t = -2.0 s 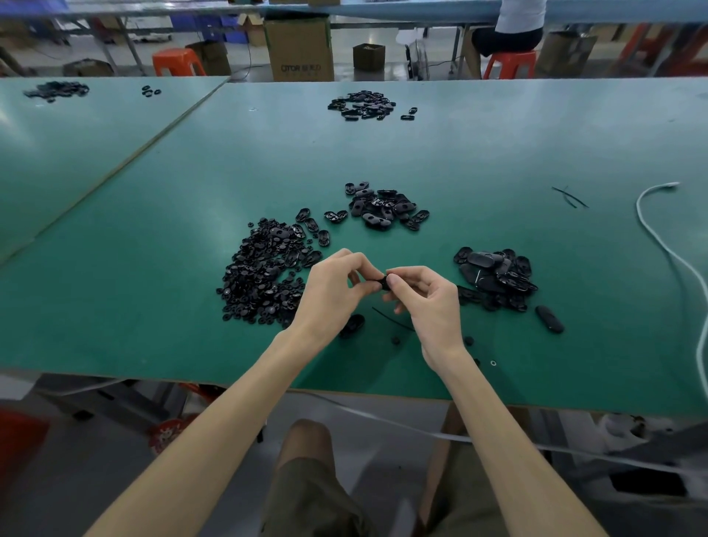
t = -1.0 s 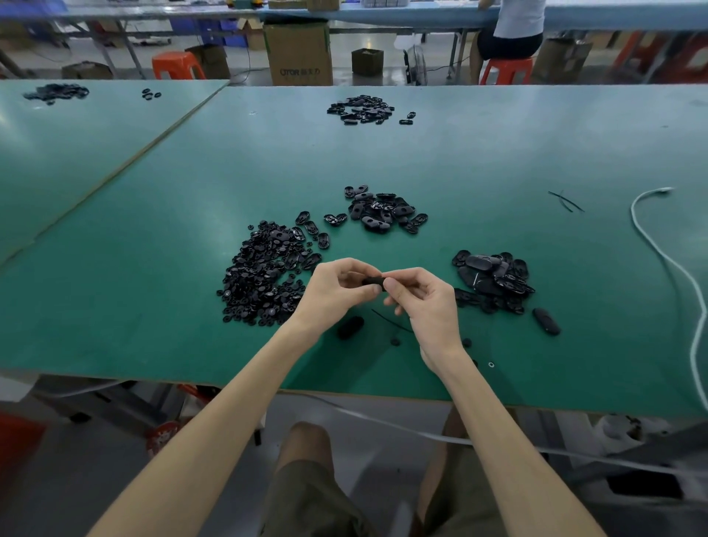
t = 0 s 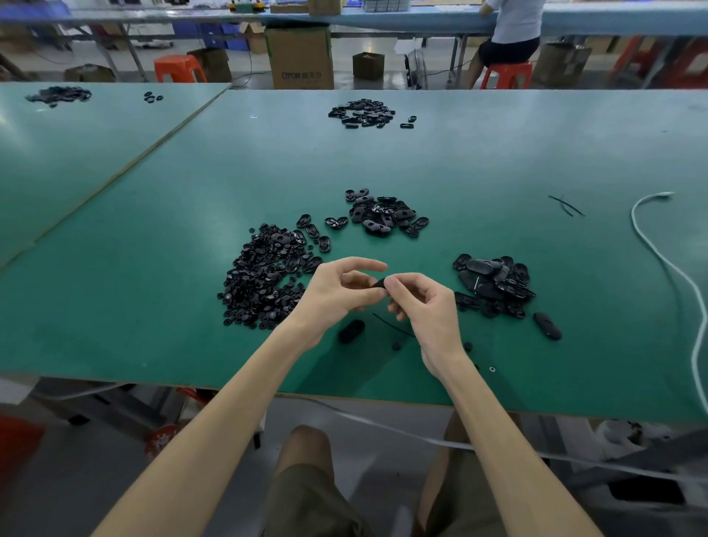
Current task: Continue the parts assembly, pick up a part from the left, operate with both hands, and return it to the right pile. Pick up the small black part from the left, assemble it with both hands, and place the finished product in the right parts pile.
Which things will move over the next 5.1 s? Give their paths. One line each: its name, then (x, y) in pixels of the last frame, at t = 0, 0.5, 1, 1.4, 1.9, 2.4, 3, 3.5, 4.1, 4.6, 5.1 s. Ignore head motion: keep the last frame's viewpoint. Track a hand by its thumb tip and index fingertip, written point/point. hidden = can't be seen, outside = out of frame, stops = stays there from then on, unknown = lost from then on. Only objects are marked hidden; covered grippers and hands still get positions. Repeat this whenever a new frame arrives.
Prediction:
black oval plastic shell: (381, 283) (380, 284) (377, 284) (380, 286) (471, 262) (481, 268) hidden hidden hidden hidden hidden
black oval plastic shell: hidden hidden hidden hidden (325, 274) (325, 274) (332, 269) (379, 279) stops
left hand: (384, 293)/(386, 272) (378, 289)/(383, 281) (380, 291)/(389, 282) (375, 290)/(381, 280) (461, 264)/(469, 254) (411, 249)/(430, 246) (331, 262)/(329, 264) (367, 278)/(365, 279) (317, 282)/(314, 280) (360, 274)/(355, 271) (373, 286)/(375, 281)
right hand: (389, 283)/(386, 285) (388, 283)/(390, 288) (387, 284)/(388, 290) (389, 284)/(390, 288) (407, 292)/(398, 295) (402, 290)/(396, 291) (400, 290)/(394, 284) (385, 291)/(387, 283) stops

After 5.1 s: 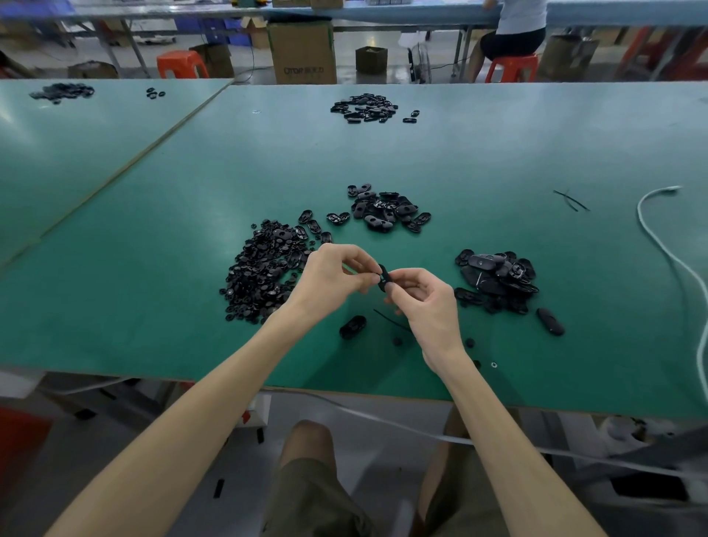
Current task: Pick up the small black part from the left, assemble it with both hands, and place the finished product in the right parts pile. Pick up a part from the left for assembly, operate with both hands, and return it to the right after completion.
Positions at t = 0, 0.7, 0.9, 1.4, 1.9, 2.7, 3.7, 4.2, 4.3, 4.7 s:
black oval plastic shell: (384, 277) (385, 277) (384, 277) (383, 270) (388, 274) (385, 277) (425, 249) hidden hidden hidden
black oval plastic shell: (314, 260) (314, 260) (314, 260) (314, 260) (314, 260) (314, 260) (314, 260) (314, 260) (314, 260) (338, 263)
left hand: (374, 281)/(376, 276) (378, 280)/(378, 276) (378, 280)/(374, 272) (380, 274)/(378, 274) (382, 280)/(391, 267) (375, 282)/(388, 274) (417, 253)/(424, 241) (424, 243)/(435, 233) (379, 240)/(391, 232) (310, 247)/(312, 248)
right hand: (388, 288)/(389, 280) (386, 287)/(388, 280) (385, 288)/(388, 282) (385, 284)/(392, 279) (395, 278)/(397, 276) (390, 284)/(392, 284) (399, 275)/(396, 277) stops

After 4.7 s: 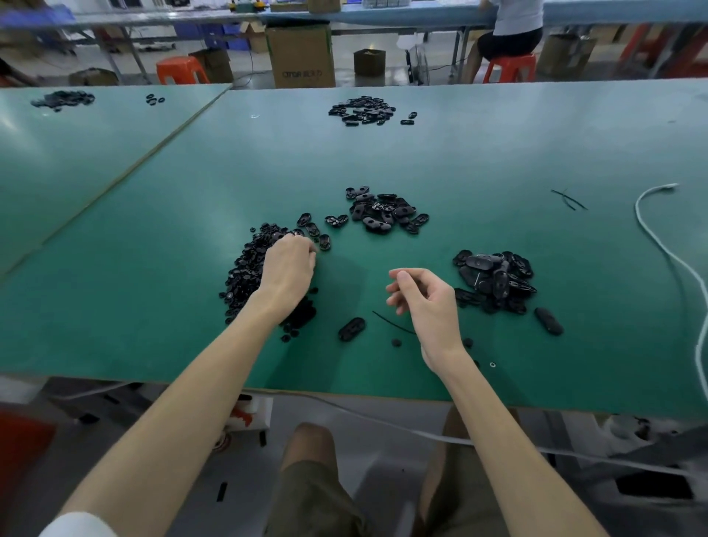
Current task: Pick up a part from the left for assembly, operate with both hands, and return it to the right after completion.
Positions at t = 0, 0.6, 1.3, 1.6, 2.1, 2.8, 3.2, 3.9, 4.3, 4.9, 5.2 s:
black oval plastic shell: (336, 266) (377, 271) (380, 274) (381, 275) (385, 280) (376, 280) stops
left hand: (309, 250)/(311, 251) (366, 269)/(365, 268) (318, 292)/(313, 287) (330, 271)/(331, 275) (370, 280)/(374, 278) (374, 288)/(374, 273) (372, 287)/(372, 280) (369, 287)/(377, 277) (362, 286)/(375, 278) (370, 288)/(372, 281) (373, 289)/(372, 283)
right hand: (403, 278)/(392, 279) (383, 285)/(385, 280) (389, 285)/(388, 281) (390, 285)/(389, 281) (390, 285)/(388, 281) (385, 288)/(383, 284) stops

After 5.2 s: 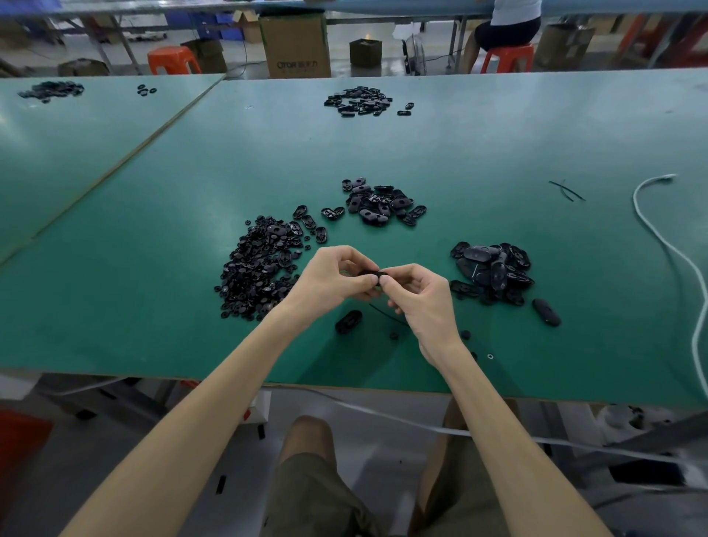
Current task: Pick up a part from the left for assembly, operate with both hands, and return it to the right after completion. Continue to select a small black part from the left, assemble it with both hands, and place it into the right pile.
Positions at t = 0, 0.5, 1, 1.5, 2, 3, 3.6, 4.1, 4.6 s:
black oval plastic shell: (374, 277) (376, 275) (376, 278) (375, 274) (375, 275) (375, 278) (378, 276) (475, 243) hidden
black oval plastic shell: (321, 235) (321, 235) (321, 235) (321, 235) (321, 235) (321, 235) (321, 235) (321, 235) (341, 252)
left hand: (371, 282)/(369, 275) (372, 280)/(372, 275) (371, 282)/(368, 277) (369, 279)/(375, 273) (369, 281)/(370, 273) (369, 284)/(372, 277) (371, 279)/(372, 272) (463, 247)/(467, 238) (316, 245)/(327, 233)
right hand: (383, 280)/(383, 279) (385, 279)/(384, 279) (384, 282)/(380, 279) (385, 278)/(384, 278) (384, 278)/(383, 277) (383, 282)/(381, 281) (386, 279)/(385, 278) (404, 282)/(397, 285) (398, 280)/(391, 270)

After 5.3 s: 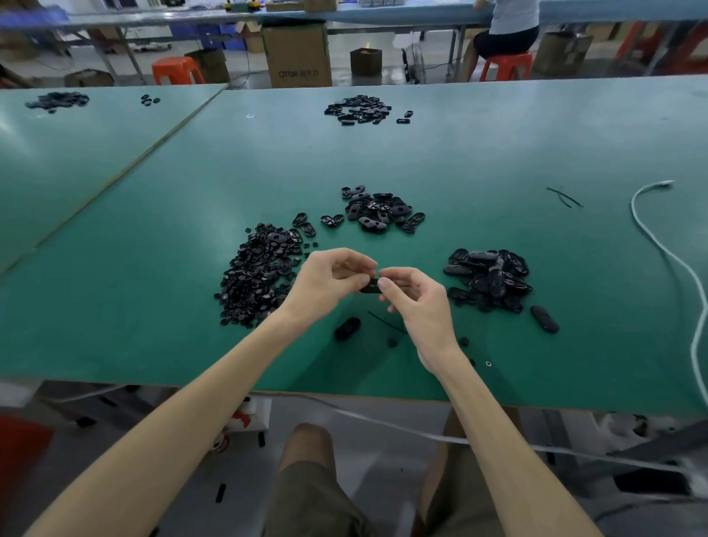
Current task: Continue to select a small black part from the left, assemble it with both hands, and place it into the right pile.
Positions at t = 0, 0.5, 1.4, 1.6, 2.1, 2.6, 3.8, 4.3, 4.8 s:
black oval plastic shell: (372, 286) (374, 284) (375, 279) (375, 279) (375, 278) (376, 279) (372, 280) (366, 270) (380, 276)
left hand: (363, 280)/(368, 268) (289, 286)/(291, 280) (361, 278)/(355, 276) (364, 281)/(360, 277) (365, 277)/(359, 274) (368, 282)/(368, 281) (371, 281)/(364, 271) (365, 270)/(366, 260) (376, 282)/(375, 273)

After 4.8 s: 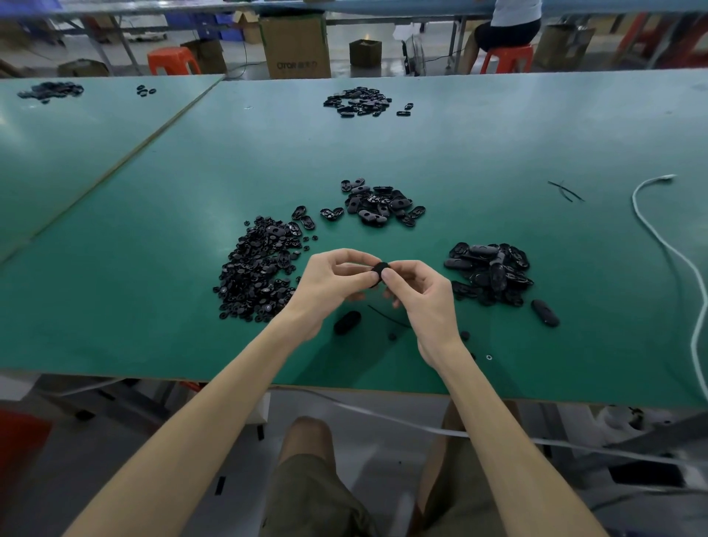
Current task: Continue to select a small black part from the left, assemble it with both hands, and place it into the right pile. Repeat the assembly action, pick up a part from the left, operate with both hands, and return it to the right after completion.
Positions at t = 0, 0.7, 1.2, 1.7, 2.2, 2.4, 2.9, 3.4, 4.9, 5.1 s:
black oval plastic shell: (381, 271) (378, 272) (380, 273) (383, 270) (397, 252) (458, 242) hidden hidden hidden hidden
black oval plastic shell: hidden hidden hidden hidden hidden hidden hidden (298, 256) (377, 276) (377, 276)
left hand: (376, 277)/(376, 267) (372, 281)/(376, 272) (372, 283)/(376, 272) (376, 280)/(378, 270) (392, 260)/(392, 249) (445, 248)/(446, 238) (316, 248)/(326, 236) (293, 265)/(297, 248) (277, 258)/(279, 260) (287, 252)/(289, 253)
right hand: (385, 274)/(385, 273) (383, 278)/(383, 280) (383, 279)/(385, 281) (389, 275)/(388, 278) (394, 271)/(393, 270) (395, 284)/(391, 290) (391, 280)/(386, 275) stops

